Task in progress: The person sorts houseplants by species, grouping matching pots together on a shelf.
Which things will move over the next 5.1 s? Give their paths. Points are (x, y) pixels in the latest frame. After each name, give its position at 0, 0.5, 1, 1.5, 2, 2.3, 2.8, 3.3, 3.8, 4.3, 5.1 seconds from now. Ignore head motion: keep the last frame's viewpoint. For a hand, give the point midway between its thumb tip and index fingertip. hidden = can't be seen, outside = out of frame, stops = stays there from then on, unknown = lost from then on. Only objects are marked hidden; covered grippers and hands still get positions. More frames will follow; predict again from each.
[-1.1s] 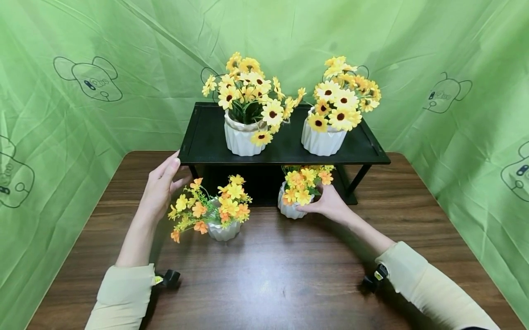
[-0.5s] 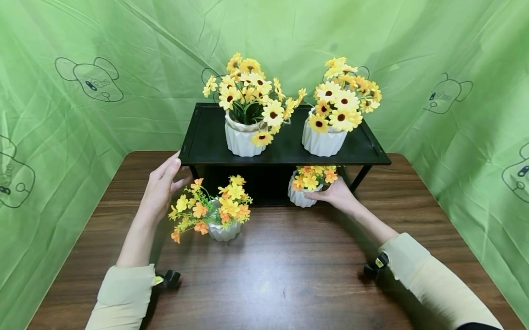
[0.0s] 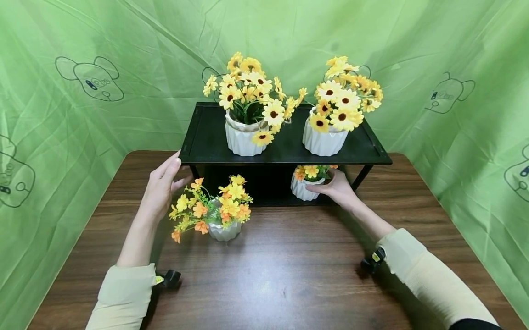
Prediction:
right hand: (311, 179) (312, 176) (313, 176) (314, 176) (322, 180) (324, 185) (322, 195) (305, 201) (277, 204) (261, 206) (240, 210)

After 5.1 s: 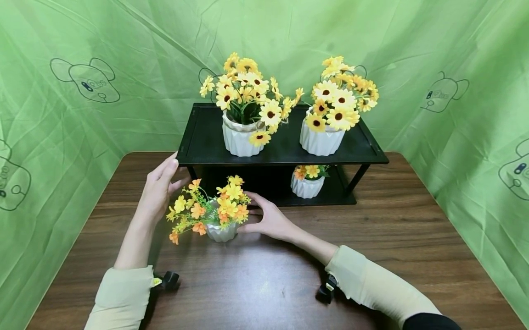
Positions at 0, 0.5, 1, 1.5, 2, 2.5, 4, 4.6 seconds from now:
small white pot of spreading orange and yellow flowers: (220, 220) (220, 220) (220, 220) (220, 220) (223, 218) (231, 207) (241, 185) (242, 184)
right hand: (238, 210) (227, 213) (219, 222) (220, 221) (225, 218) (231, 210) (242, 182) (243, 182)

